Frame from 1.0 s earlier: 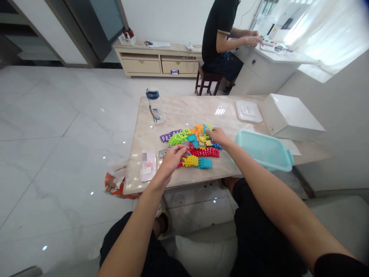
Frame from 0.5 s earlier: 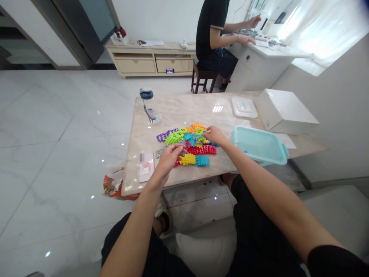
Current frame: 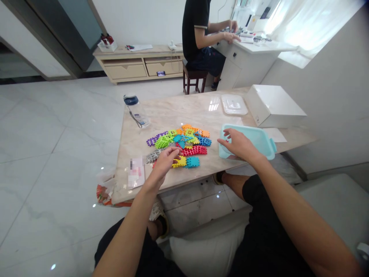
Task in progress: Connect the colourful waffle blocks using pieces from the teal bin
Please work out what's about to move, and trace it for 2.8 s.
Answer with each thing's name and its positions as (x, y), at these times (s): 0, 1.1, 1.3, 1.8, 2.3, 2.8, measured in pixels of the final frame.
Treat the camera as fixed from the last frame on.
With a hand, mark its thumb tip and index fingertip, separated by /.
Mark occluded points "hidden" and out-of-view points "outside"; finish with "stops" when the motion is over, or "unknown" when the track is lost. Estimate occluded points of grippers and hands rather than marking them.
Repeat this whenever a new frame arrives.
teal plastic bin: (248, 142) (247, 132) (239, 122) (189, 116) (185, 123) (204, 128)
left hand: (182, 150)/(182, 152) (213, 152)/(209, 155) (212, 147)/(208, 151) (189, 144)/(187, 144) (174, 150)/(173, 150) (176, 152)/(174, 156)
right hand: (218, 139)/(222, 132) (226, 145)/(225, 143) (224, 146)/(220, 142) (192, 153)/(187, 152) (189, 146)/(181, 142) (186, 146)/(184, 142)

